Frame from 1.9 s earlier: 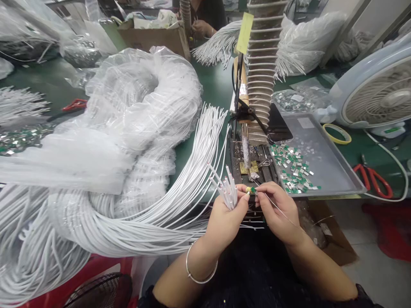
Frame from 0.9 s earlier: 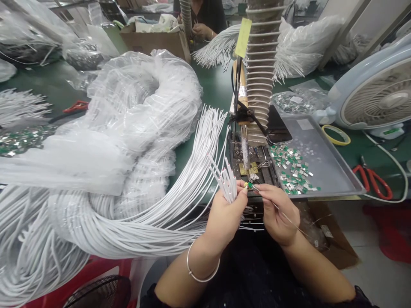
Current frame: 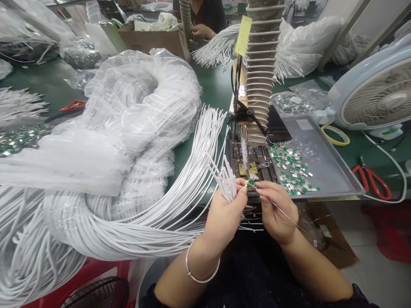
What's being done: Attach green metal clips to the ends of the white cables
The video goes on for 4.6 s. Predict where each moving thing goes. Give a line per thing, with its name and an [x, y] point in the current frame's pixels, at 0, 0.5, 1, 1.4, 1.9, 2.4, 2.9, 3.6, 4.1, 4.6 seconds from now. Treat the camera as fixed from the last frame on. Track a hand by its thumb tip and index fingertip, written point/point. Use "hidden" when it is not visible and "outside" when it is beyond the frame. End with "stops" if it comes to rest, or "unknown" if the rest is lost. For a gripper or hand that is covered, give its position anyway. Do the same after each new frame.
bunch of white cables: [227, 184] [228, 182] [227, 181] [227, 181] [227, 183] [229, 188] [230, 185] [233, 179] stops
thin solder wire: [283, 212] [282, 210] [281, 209] [281, 209] [281, 212] [273, 209] [276, 202] [281, 207] stops
small green metal clip: [251, 183] [251, 180] [251, 179] [251, 179] [250, 182] [252, 193] [248, 184] [248, 180] [247, 177] [246, 177]
right hand: [262, 197]/[256, 193] [262, 194]/[255, 191] [261, 193]/[255, 189] [262, 193]/[254, 189] [262, 194]/[254, 189] [260, 194]/[252, 192] [265, 195]/[262, 183] [262, 193]/[254, 190] [260, 189]/[253, 185] [259, 190]/[252, 186]

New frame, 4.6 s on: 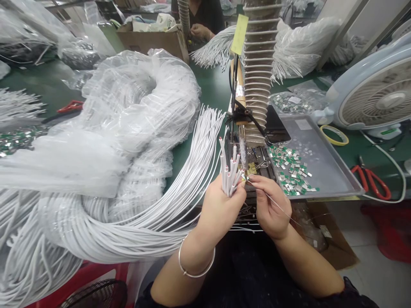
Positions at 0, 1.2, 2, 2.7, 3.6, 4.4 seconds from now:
bunch of white cables: [230, 178] [228, 204] [224, 203] [227, 199] stops
thin solder wire: [277, 205] [301, 217] [319, 185] [300, 207] [272, 212] [270, 212]
small green metal clip: hidden hidden [287, 167] [273, 183] [250, 192] [250, 192]
left hand: [243, 184]/[243, 186] [245, 204]/[247, 213] [243, 207]/[240, 210] [242, 200]/[244, 200] [244, 195]/[244, 197] [247, 197]/[241, 207]
right hand: [258, 190]/[250, 187] [285, 205]/[276, 197] [290, 168]/[288, 166] [276, 185]/[272, 188] [255, 196]/[251, 193] [253, 195]/[250, 194]

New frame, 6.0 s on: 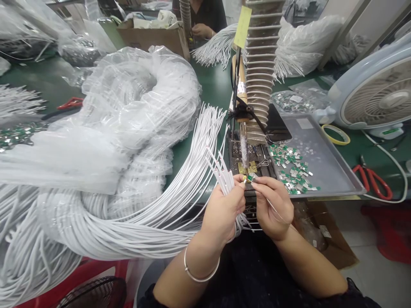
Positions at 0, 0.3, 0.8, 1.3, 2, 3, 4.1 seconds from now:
bunch of white cables: [225, 178] [224, 178] [224, 180] [224, 178] [229, 188] [228, 186] [227, 180]
small green metal clip: [250, 178] [250, 178] [249, 180] [250, 178] [252, 188] [247, 183] [245, 175]
left hand: [248, 186]/[244, 182] [248, 185]/[244, 181] [246, 186]/[243, 182] [249, 185]/[244, 181] [250, 192]/[249, 193] [247, 190]/[247, 194] [243, 181]/[243, 184]
right hand: [258, 192]/[251, 186] [258, 192]/[252, 185] [257, 192]/[250, 186] [257, 191]/[251, 183] [260, 191]/[253, 185] [265, 192]/[264, 179] [258, 187]/[251, 183]

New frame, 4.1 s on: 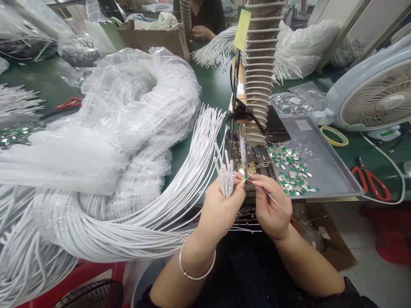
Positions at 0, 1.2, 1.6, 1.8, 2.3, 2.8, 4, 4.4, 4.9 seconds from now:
bunch of white cables: [226, 181] [222, 203] [224, 205] [227, 212] [239, 222] [240, 222] [227, 203] [225, 199] [231, 194]
thin solder wire: [277, 204] [282, 216] [310, 200] [319, 198] [310, 199] [277, 220] [274, 225] [278, 212] [278, 209]
small green metal clip: [245, 176] [260, 199] hidden hidden hidden hidden hidden hidden hidden
small green metal clip: hidden hidden hidden hidden [282, 184] hidden hidden [257, 195] [251, 190]
left hand: [242, 182]/[242, 185] [238, 196]/[242, 197] [240, 197]/[245, 212] [241, 202]/[245, 199] [255, 218]/[255, 234] [257, 222]/[252, 242] [243, 202]/[244, 206] [243, 196]/[242, 197] [250, 192]/[249, 193]
right hand: [258, 188]/[250, 184] [266, 204]/[257, 198] [292, 183]/[283, 177] [285, 176]/[280, 177] [288, 183]/[280, 181] [257, 212]/[250, 216] [263, 212]/[255, 212] [260, 199]/[256, 198] [257, 194]/[255, 193]

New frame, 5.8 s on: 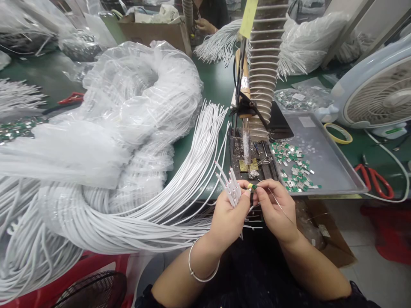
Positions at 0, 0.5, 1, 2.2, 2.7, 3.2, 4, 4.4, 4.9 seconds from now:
bunch of white cables: [232, 191] [231, 188] [230, 183] [228, 175] [229, 176] [229, 180] [225, 176] stops
small green metal clip: [254, 187] [253, 187] [251, 184] [252, 174] [252, 174] [252, 179] stops
left hand: [253, 189]/[251, 190] [251, 189]/[250, 190] [250, 185]/[247, 186] [250, 176]/[246, 179] [249, 177]/[245, 179] [252, 181]/[247, 184] [247, 179]/[243, 184] [248, 175]/[242, 180] [247, 177]/[245, 182]
right hand: [258, 190]/[257, 190] [261, 191]/[255, 188] [272, 198]/[269, 189] [259, 186]/[252, 181] [259, 187]/[252, 180] [262, 188]/[255, 179] [255, 184]/[250, 181] stops

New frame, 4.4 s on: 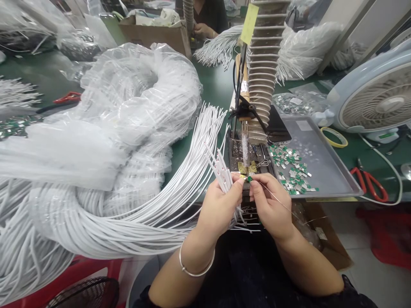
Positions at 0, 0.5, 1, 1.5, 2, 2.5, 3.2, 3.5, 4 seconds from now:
bunch of white cables: [223, 176] [223, 177] [225, 181] [229, 183] [231, 181] [230, 177] [227, 175] stops
left hand: [247, 178]/[241, 183] [246, 179]/[244, 185] [248, 187]/[245, 194] [251, 189]/[249, 196] [249, 188]/[249, 194] [247, 183]/[247, 186] stops
right hand: [253, 184]/[248, 181] [253, 186]/[248, 183] [257, 187]/[249, 183] [266, 192]/[266, 177] [263, 190]/[258, 188] [259, 187]/[253, 184] [257, 186]/[251, 182] stops

